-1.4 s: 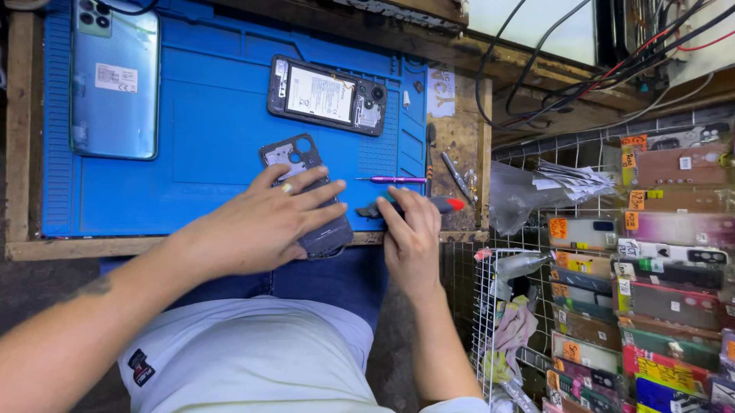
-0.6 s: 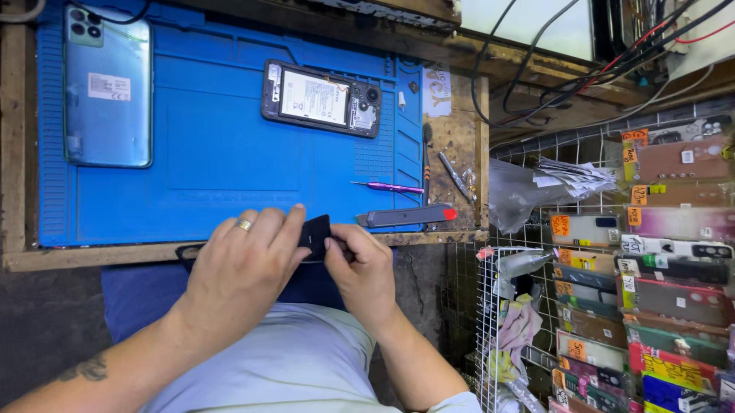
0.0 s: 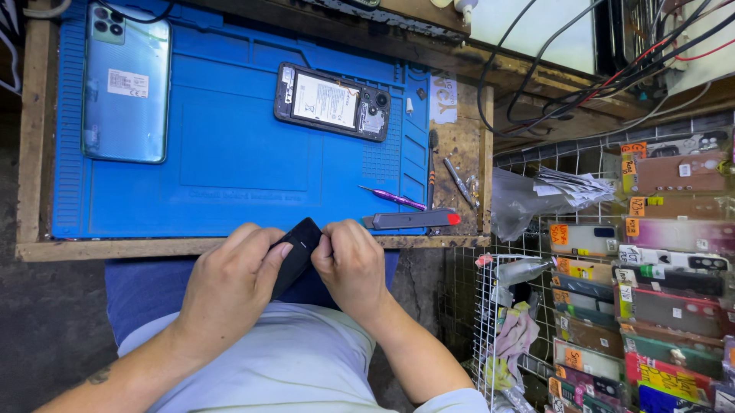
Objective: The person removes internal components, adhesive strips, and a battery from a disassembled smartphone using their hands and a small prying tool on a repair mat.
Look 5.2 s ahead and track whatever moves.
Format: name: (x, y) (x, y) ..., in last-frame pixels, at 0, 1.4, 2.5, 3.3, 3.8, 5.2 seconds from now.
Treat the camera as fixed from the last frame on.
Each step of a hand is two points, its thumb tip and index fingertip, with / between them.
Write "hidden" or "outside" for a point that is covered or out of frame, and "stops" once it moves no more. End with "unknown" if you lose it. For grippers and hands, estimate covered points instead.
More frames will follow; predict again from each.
black phone back cover: (281, 264) (196, 133) (241, 112) (256, 124) (222, 145) (198, 125)
left hand: (286, 248)/(285, 242) (191, 104)/(186, 102) (237, 85)/(243, 94) (251, 122)/(255, 97) (225, 94)/(236, 86) (206, 103)/(211, 79)
right hand: (323, 236)/(328, 235) (398, 201)/(398, 190) (342, 105)/(343, 90) (276, 110)/(274, 90) (278, 91)/(275, 82) (248, 91)/(249, 80)

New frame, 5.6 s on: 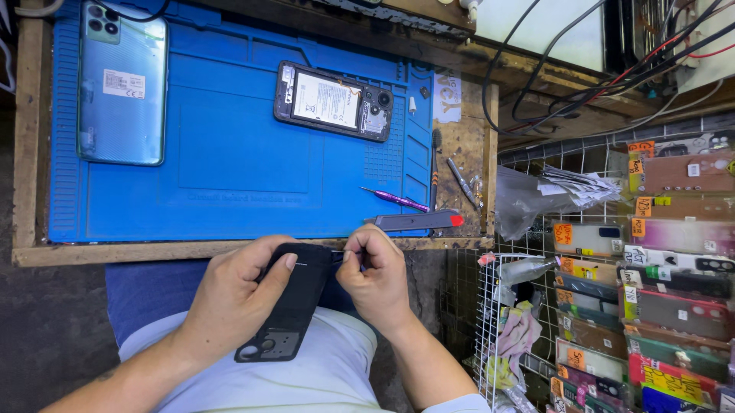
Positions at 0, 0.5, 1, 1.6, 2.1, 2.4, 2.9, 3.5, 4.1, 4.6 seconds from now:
black phone back cover: (286, 302) (286, 295) (301, 297) (310, 277) (300, 276) (321, 287) (323, 280) (322, 270) (328, 261) (327, 260)
left hand: (293, 258)/(299, 249) (286, 250)/(295, 238) (301, 262)/(309, 246) (306, 239)/(317, 231) (297, 245)/(308, 232) (323, 266)/(329, 251) (324, 272)/(327, 261) (334, 260)/(333, 251) (328, 256)/(330, 247) (326, 260)/(326, 249)
right hand: (348, 255)/(351, 255) (370, 256)/(365, 254) (364, 260)/(369, 261) (445, 265)/(439, 261) (441, 260)/(449, 251) (377, 258)/(374, 245) (347, 252)/(346, 254) (344, 255)/(339, 250) (338, 245)/(333, 243) (332, 244)/(326, 240)

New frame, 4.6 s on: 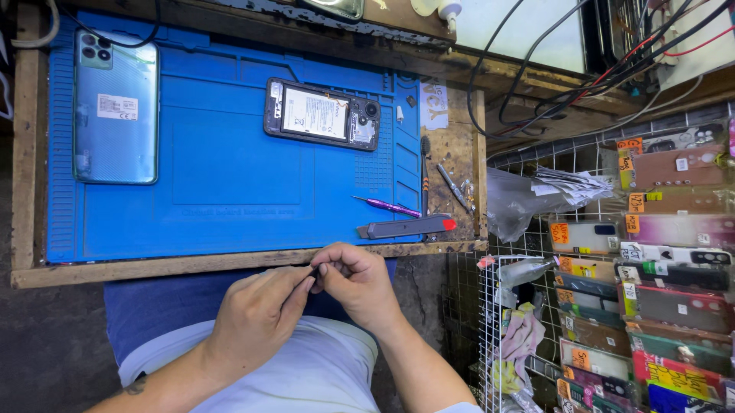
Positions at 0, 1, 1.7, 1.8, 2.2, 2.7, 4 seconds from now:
black phone back cover: (312, 282) (284, 296) (276, 301) (276, 302) (272, 304) (268, 310) (262, 201)
left hand: (310, 283)/(310, 272) (290, 259)/(290, 251) (286, 239)/(293, 241) (287, 237)/(295, 240) (288, 230)/(295, 233) (283, 228)/(291, 233) (262, 199)/(253, 139)
right hand: (318, 265)/(312, 261) (310, 246)/(312, 245) (313, 248)/(313, 249) (313, 249)/(314, 249) (315, 250)/(313, 252) (328, 268)/(327, 268) (403, 270)/(399, 279)

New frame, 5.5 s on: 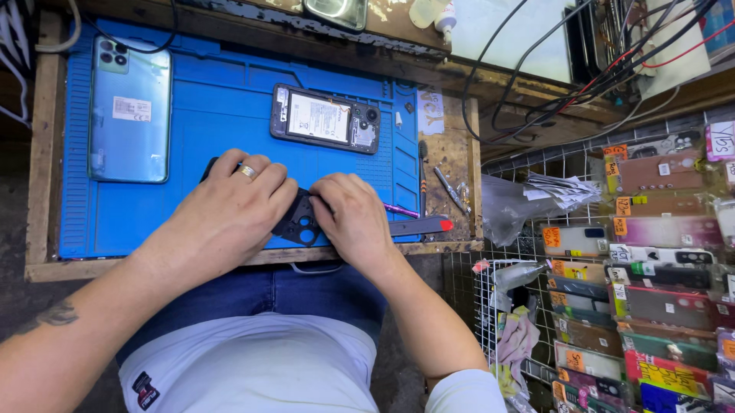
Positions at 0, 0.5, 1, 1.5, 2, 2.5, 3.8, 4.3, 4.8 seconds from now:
black phone back cover: (268, 204) (277, 213) (282, 206) (282, 206) (284, 201) (289, 202) (290, 196) (290, 194) (297, 194)
left hand: (270, 217)/(282, 192) (274, 222)/(277, 202) (273, 239)/(294, 184) (275, 239)/(298, 179) (280, 234)/(296, 172) (282, 234)/(299, 172) (288, 226)/(311, 174) (285, 222)/(307, 165) (293, 227)/(309, 168)
right hand: (312, 202)/(314, 192) (311, 203)/(317, 202) (323, 192)/(328, 187) (339, 194)/(342, 188) (368, 188)/(370, 186) (413, 204)/(415, 203) (340, 189)/(338, 184) (344, 179)/(348, 176) (366, 178)/(366, 179)

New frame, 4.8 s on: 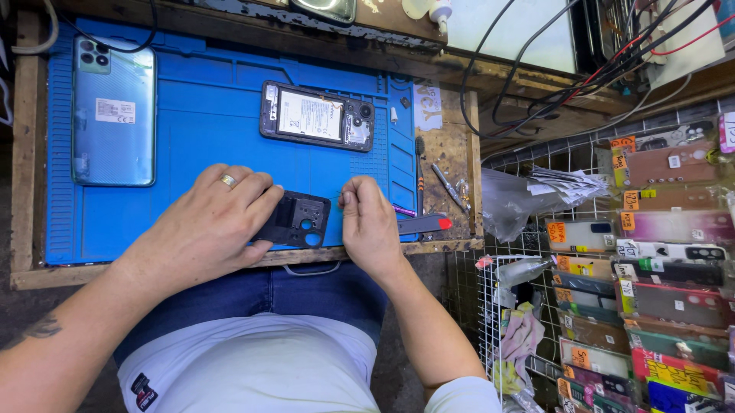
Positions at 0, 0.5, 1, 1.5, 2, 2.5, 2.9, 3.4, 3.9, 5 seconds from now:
black phone back cover: (271, 215) (275, 214) (276, 214) (275, 213) (273, 215) (271, 213) (283, 227) (278, 232) (266, 217) (277, 207)
left hand: (267, 249)/(283, 186) (273, 247)/(288, 184) (269, 247)/(288, 186) (266, 246)/(286, 186) (264, 244)/(286, 186) (263, 245)/(282, 185) (271, 253)/(294, 200) (271, 253)/(288, 206) (268, 250)/(278, 188) (311, 180)/(298, 181)
right hand: (349, 192)/(349, 194) (362, 192)/(358, 194) (348, 201)/(346, 203) (349, 208)/(347, 208) (351, 215)/(348, 215) (350, 223)/(348, 224) (342, 228)/(343, 214) (335, 228)/(337, 221) (332, 247)/(334, 240) (401, 270)/(402, 263)

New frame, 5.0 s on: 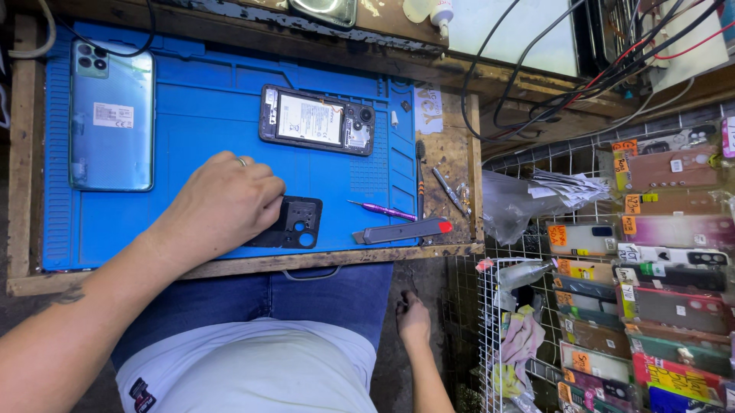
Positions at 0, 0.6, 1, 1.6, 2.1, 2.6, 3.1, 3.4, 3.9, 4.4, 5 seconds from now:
black phone back cover: (262, 221) (277, 230) (290, 251) (293, 253) (293, 269) (283, 272) (278, 273) (276, 279) (275, 276) (270, 273) (266, 267)
left hand: (298, 193)/(284, 194) (283, 216)/(279, 214) (285, 238)/(281, 233) (286, 237)/(283, 233) (291, 246)/(287, 242) (292, 224)/(276, 223) (290, 257)/(283, 253) (285, 256)/(279, 255) (300, 250)/(290, 243) (291, 245)/(285, 232) (205, 221)/(208, 225)
right hand: (396, 281)/(398, 273) (382, 307)/(379, 297) (304, 228)/(302, 212) (310, 232)/(309, 223) (319, 238)/(317, 231) (321, 242)/(316, 240) (312, 244)/(307, 241) (309, 249)/(307, 243) (309, 244)/(304, 244) (304, 241)/(299, 241) (309, 237)/(305, 237)

